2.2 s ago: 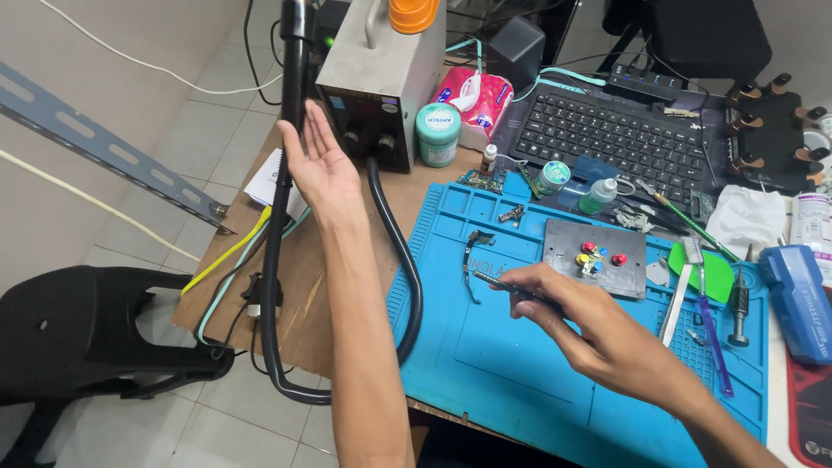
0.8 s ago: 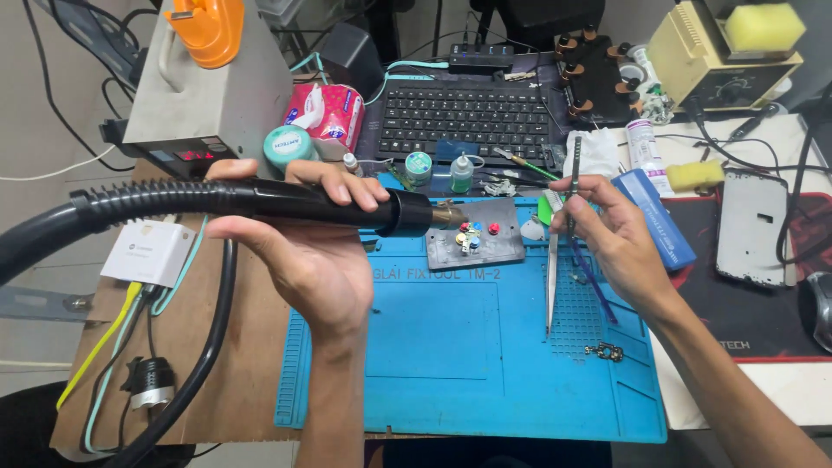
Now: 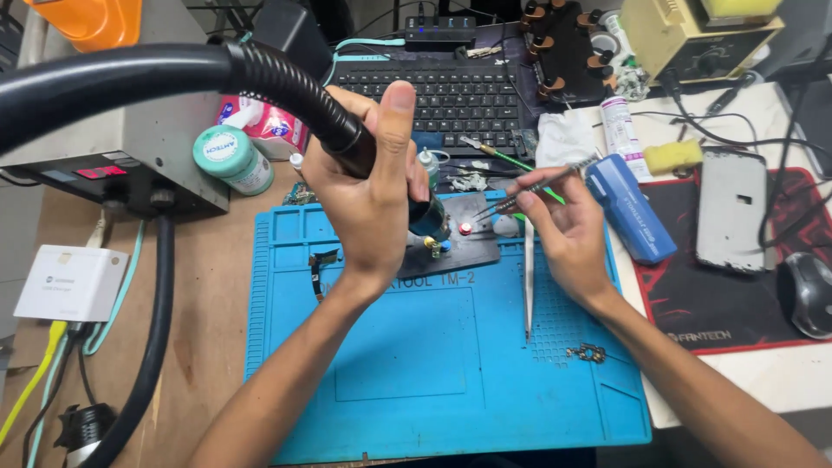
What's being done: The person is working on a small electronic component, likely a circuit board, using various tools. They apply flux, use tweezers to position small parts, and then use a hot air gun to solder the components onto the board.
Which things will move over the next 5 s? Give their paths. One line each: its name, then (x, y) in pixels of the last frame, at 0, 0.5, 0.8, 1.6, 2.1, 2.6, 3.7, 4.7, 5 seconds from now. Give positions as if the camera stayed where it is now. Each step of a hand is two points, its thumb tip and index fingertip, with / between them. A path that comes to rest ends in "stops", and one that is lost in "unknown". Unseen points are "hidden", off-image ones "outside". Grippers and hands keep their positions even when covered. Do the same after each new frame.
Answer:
black hot air gun with hose: (370, 162) (398, 178) (393, 174) (392, 177) (397, 180) (399, 174) (391, 174) (393, 179) (395, 182)
black tweezers: (533, 190) (532, 217) (526, 225) (559, 229) hidden hidden hidden hidden (739, 404)
left hand: (405, 99)/(384, 142) (435, 124)/(418, 180) (430, 120)/(411, 177) (435, 126)/(413, 185) (440, 131)/(415, 188) (437, 126)/(413, 185) (431, 125)/(408, 183) (436, 128)/(414, 188) (437, 127)/(414, 192)
right hand: (523, 197)/(523, 185) (515, 224)/(518, 212) (507, 233)/(513, 221) (567, 228)/(547, 223) unknown

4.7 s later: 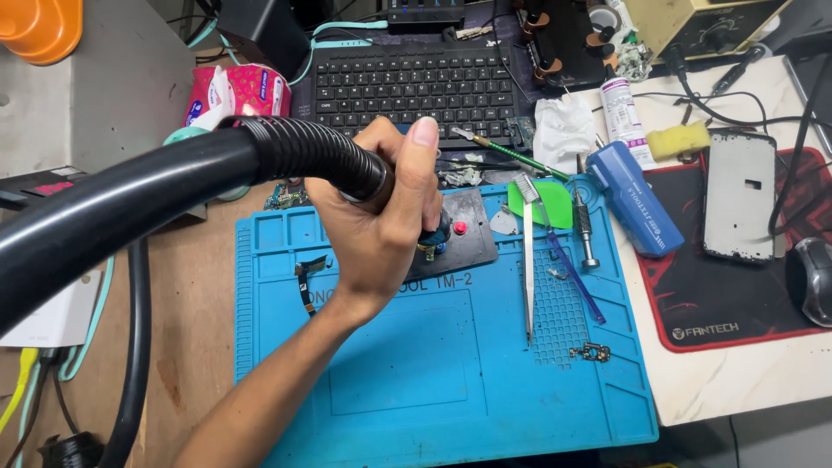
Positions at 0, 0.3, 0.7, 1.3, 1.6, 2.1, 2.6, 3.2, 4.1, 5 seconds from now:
black hot air gun with hose: (383, 191) (385, 194) (382, 194) (393, 202) stops
black tweezers: hidden (767, 415) (558, 183) (535, 233) (531, 234) (528, 228) stops
left hand: (431, 129)/(408, 199) (433, 129)/(409, 204) (432, 130)/(407, 207) (442, 143)/(416, 208) (448, 146)/(401, 209) (443, 140)/(400, 204) (442, 141)/(404, 205) (441, 141)/(399, 205) (440, 139)/(401, 204) (447, 145)/(402, 208)
right hand: outside/(759, 378) (790, 304)/(688, 313) (519, 190)/(512, 170) (504, 232)/(498, 216) (502, 239)/(507, 220) (502, 233)/(501, 221) (503, 233)/(502, 215) stops

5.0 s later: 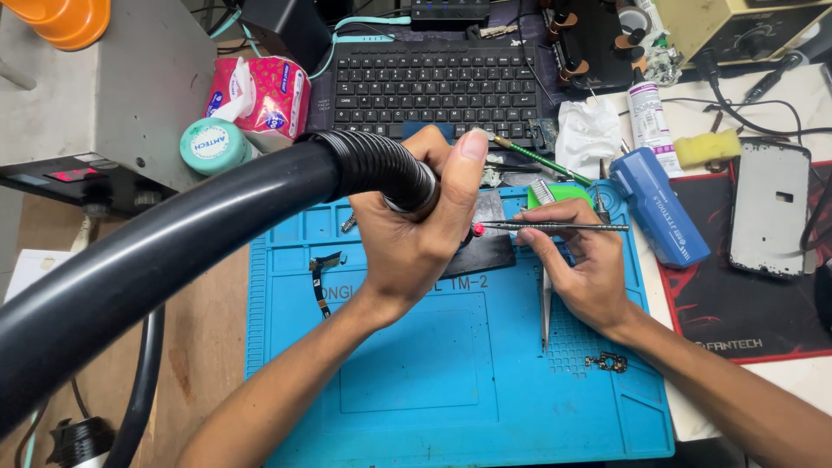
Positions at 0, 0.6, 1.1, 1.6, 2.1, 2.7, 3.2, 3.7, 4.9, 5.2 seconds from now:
black tweezers: (554, 226) (553, 226) (554, 224) (554, 225) (556, 225) (555, 225) (554, 225) (553, 226) (533, 236) (533, 236)
right hand: (524, 231)/(527, 216) (525, 231)/(528, 216) (526, 230)/(528, 217) (526, 230)/(528, 216) (527, 230)/(529, 216) (528, 229)/(529, 217) (524, 230)/(525, 217) (524, 230)/(526, 216) (504, 245)/(506, 228) (504, 244)/(506, 228)

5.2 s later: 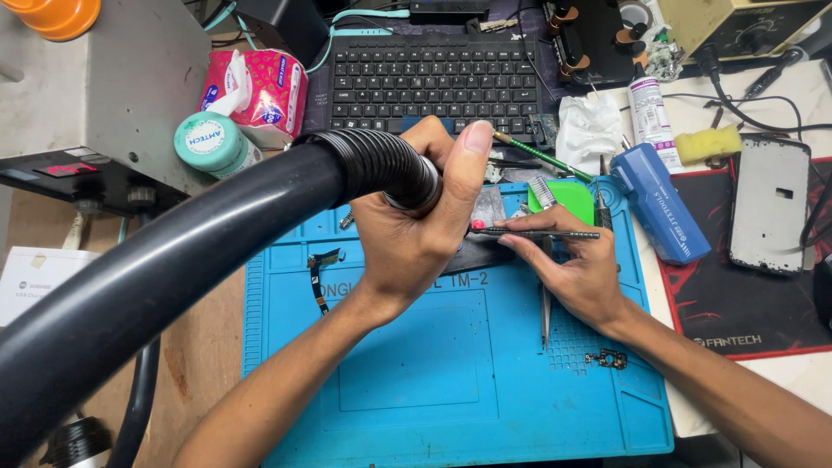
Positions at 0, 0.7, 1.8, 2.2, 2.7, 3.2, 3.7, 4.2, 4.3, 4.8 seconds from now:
right hand: (505, 241)/(507, 224) (505, 245)/(511, 231) (512, 238)/(517, 224) stops

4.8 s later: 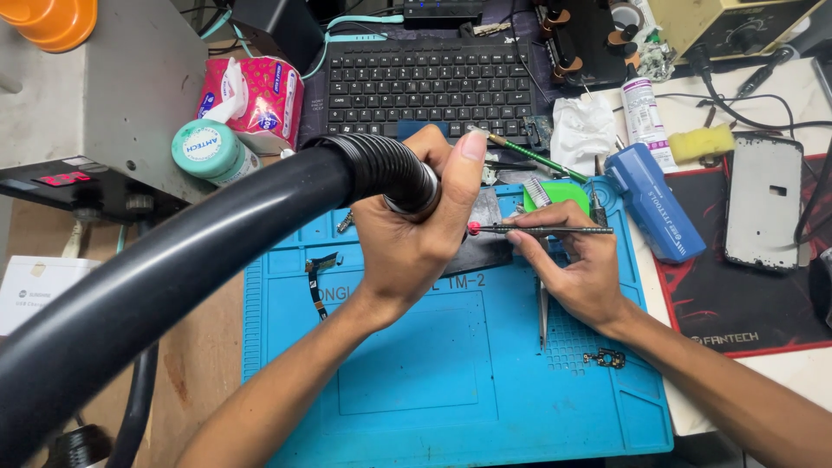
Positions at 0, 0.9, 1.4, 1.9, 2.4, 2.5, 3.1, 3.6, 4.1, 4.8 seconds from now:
black hot air gun with hose: (421, 198) (422, 199) (420, 200) (417, 196) (418, 196) (419, 195) (420, 196) (271, 136) (274, 137) (262, 137)
black tweezers: (541, 230) (534, 236) (534, 237) (526, 241) (525, 241) (526, 242) (527, 242) (533, 238) (532, 237) (541, 232)
left hand: (480, 142)/(427, 208) (477, 142)/(425, 206) (474, 140)/(422, 206) (474, 139)/(421, 207) (475, 140)/(420, 206) (474, 140)/(421, 207) (475, 139)/(422, 207) (266, 34)/(286, 123) (281, 42)/(298, 134) (262, 36)/(286, 128)
right hand: (513, 235)/(517, 222) (505, 245)/(511, 230) (505, 246)/(510, 233) (500, 251)/(503, 237) (498, 251)/(502, 237) (498, 252)/(502, 237) (498, 251)/(502, 237) (505, 248)/(506, 234) (503, 247)/(505, 235) (514, 237)/(518, 232)

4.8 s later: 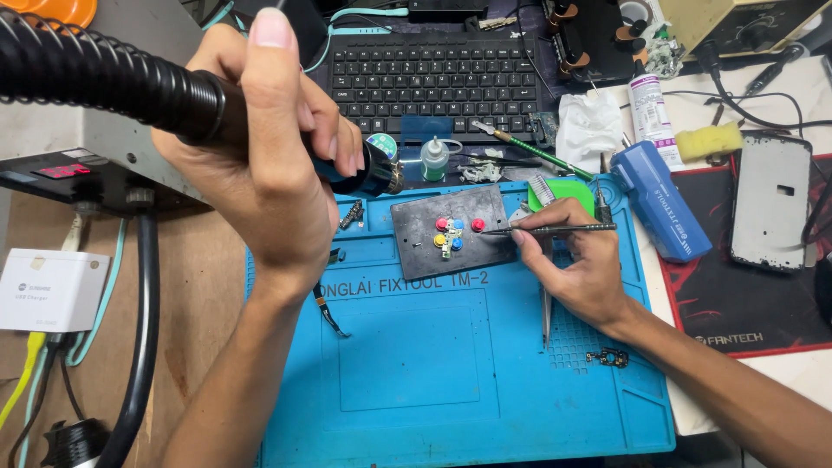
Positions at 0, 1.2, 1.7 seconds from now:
black hot air gun with hose: (266, 130) (335, 149) (329, 155)
black tweezers: (546, 230) (639, 240) (624, 189)
left hand: (268, 24)/(291, 122) (373, 56)/(355, 144) (361, 60)/(345, 150)
right hand: (519, 235)/(522, 229) (629, 238)/(598, 255) (607, 188)/(580, 187)

